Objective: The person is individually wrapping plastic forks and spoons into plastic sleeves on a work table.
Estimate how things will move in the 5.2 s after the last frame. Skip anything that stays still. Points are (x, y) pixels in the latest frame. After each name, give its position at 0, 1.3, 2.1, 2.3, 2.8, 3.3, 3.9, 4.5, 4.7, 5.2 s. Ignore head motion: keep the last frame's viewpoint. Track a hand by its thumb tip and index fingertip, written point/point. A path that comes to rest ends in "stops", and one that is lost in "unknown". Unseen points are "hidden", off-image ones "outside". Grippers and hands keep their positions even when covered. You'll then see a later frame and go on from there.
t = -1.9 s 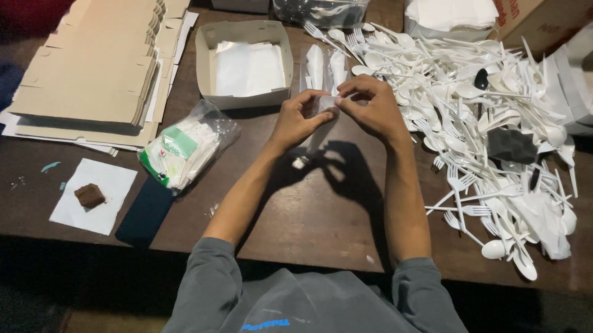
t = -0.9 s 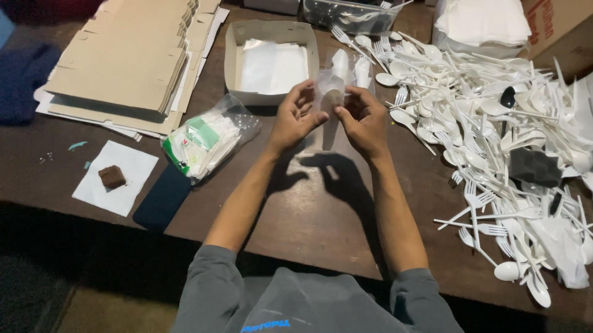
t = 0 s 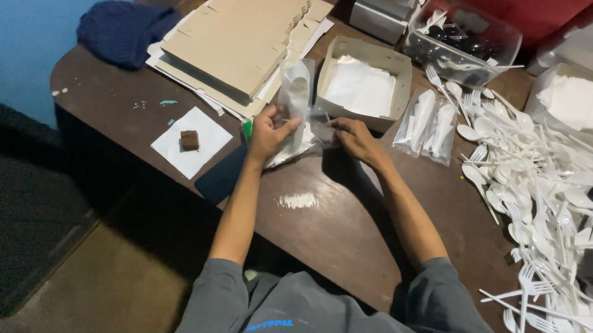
clear plastic sleeve with napkin-wrapped cutlery: (296, 102) (297, 99) (311, 103) (354, 106) (500, 168) (496, 172) (494, 169) (503, 170) (507, 176) (484, 168)
paper-wrapped toothpick: hidden hidden (357, 130) (404, 123) outside (555, 168) (537, 170) hidden hidden hidden
left hand: (307, 120)/(295, 113) (310, 118)/(294, 123) (317, 124)/(304, 124) (355, 127)/(342, 121) (474, 180)/(481, 171) (470, 179)/(473, 173) (463, 180)/(484, 164) (480, 183)/(497, 159) (473, 191)/(488, 173) (486, 164)/(488, 158)
right hand: (340, 133)/(327, 129) (320, 147)/(321, 149) (371, 125)/(371, 129) (417, 123)/(419, 125) outside outside (580, 173)/(578, 171) (559, 167)/(551, 161) (568, 165)/(560, 159) (534, 155)/(543, 143)

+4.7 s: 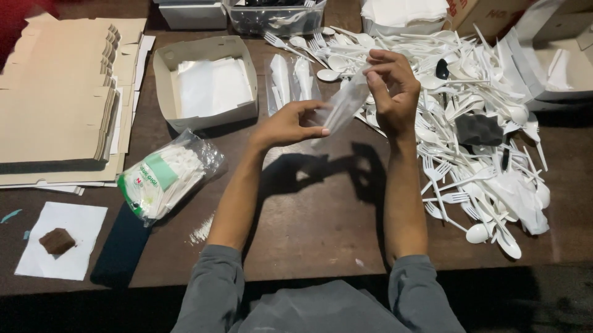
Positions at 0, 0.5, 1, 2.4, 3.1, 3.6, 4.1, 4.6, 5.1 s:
clear plastic sleeve with napkin-wrapped cutlery: (341, 107) (321, 111) (313, 123) (295, 117) (265, 77) (259, 82) (259, 88) stops
left hand: (329, 134)/(335, 110) (325, 105)/(324, 98) (312, 90)/(312, 87) (288, 96)/(278, 96) (224, 118)/(206, 106) (222, 116)/(207, 107) (222, 112)/(205, 98) (299, 149)/(302, 143) (316, 161)/(314, 156)
right hand: (371, 74)/(364, 72) (343, 80)/(342, 67) (319, 87)/(319, 91) (304, 146)/(302, 142) (260, 98)/(265, 93) (252, 113)/(260, 102) (257, 112)/(261, 91) (355, 121)/(358, 115) (416, 147)/(419, 142)

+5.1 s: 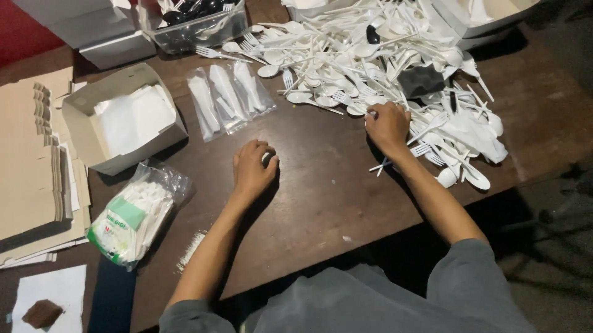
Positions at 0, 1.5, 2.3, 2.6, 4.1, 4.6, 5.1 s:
white plastic fork: hidden (286, 164) (294, 163) (273, 167) (228, 152) (201, 147) (107, 164)
white plastic spoon: hidden hidden hidden hidden (229, 154) (201, 146) (107, 164)
left hand: (276, 158)/(273, 153) (271, 156)/(266, 140) (277, 152)/(275, 137) (254, 152)/(251, 138) (208, 136)/(200, 128) (214, 145)/(215, 151) (114, 162)/(125, 173)
right hand: (368, 117)/(369, 111) (335, 124)/(333, 122) (380, 103)/(379, 96) (332, 95)/(333, 95) (244, 166)/(242, 161) (216, 164)/(212, 159) (154, 115)/(155, 111)

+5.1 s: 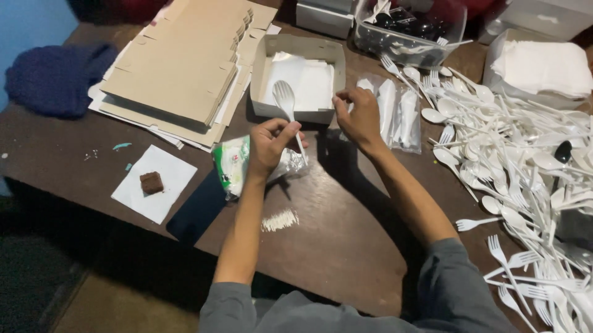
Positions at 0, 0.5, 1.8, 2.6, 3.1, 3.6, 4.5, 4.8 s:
white plastic fork: (293, 120) (291, 108) (344, 130) (383, 184) (394, 200) (388, 197) (399, 201) (395, 200)
white plastic spoon: (293, 119) (290, 107) (343, 129) (383, 184) (394, 200) (388, 197) (399, 201) (395, 200)
white paper napkin: (300, 83) (298, 76) (391, 118) (397, 201) (396, 201) (397, 203) (404, 204) (403, 203)
left hand: (300, 123)/(297, 135) (299, 110)/(297, 121) (351, 132)/(347, 142) (387, 187)/(381, 189) (397, 203)/(388, 208) (384, 201)/(376, 198) (394, 201)/(394, 197) (388, 199)/(388, 198)
right hand: (335, 97)/(337, 94) (315, 86)/(320, 73) (407, 126)/(438, 107) (400, 208)/(406, 195) (411, 200)/(427, 191) (424, 193)/(436, 171) (438, 194)/(449, 172) (438, 194)/(448, 174)

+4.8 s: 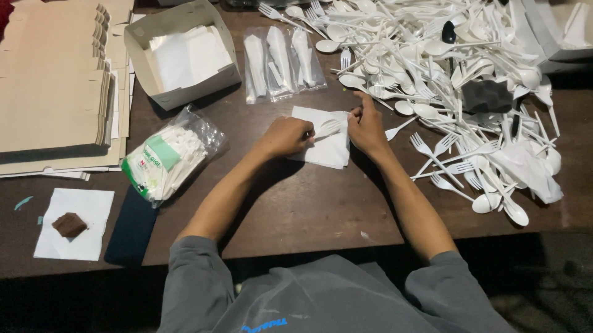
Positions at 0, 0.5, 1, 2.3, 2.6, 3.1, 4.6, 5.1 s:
white paper napkin: (322, 137) (324, 135) (326, 134) (315, 125) (314, 123) (314, 124) (319, 124) (318, 121)
right hand: (353, 116)/(354, 93) (354, 116)/(356, 95) (359, 118)/(353, 98) (331, 125)/(330, 122) (327, 118)/(330, 114) (324, 119)/(330, 113) (328, 138)/(328, 127) (325, 133)/(328, 124)

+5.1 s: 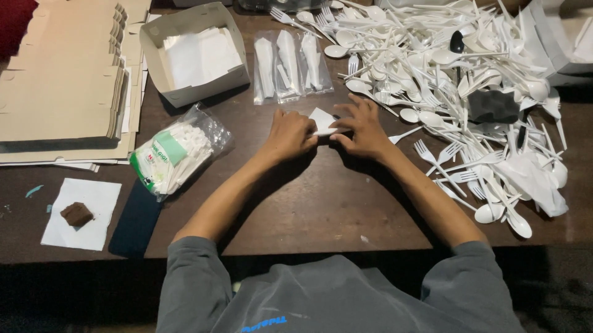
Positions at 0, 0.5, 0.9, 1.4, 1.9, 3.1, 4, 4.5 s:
white paper napkin: (323, 126) (320, 131) (322, 130) (320, 129) (318, 126) (316, 127) (289, 91) (285, 101)
left hand: (319, 140)/(311, 135) (310, 144)/(308, 139) (314, 142)/(308, 137) (312, 137)/(306, 133) (311, 135)/(306, 130) (314, 135)/(313, 122) (295, 108)/(291, 106) (289, 108)/(286, 107)
right hand: (329, 137)/(333, 129) (329, 141)/(332, 134) (333, 131)/(335, 125) (328, 138)/(332, 129) (325, 121)/(326, 119) (334, 129)/(327, 120) (302, 163)/(310, 128) (299, 154)/(306, 148)

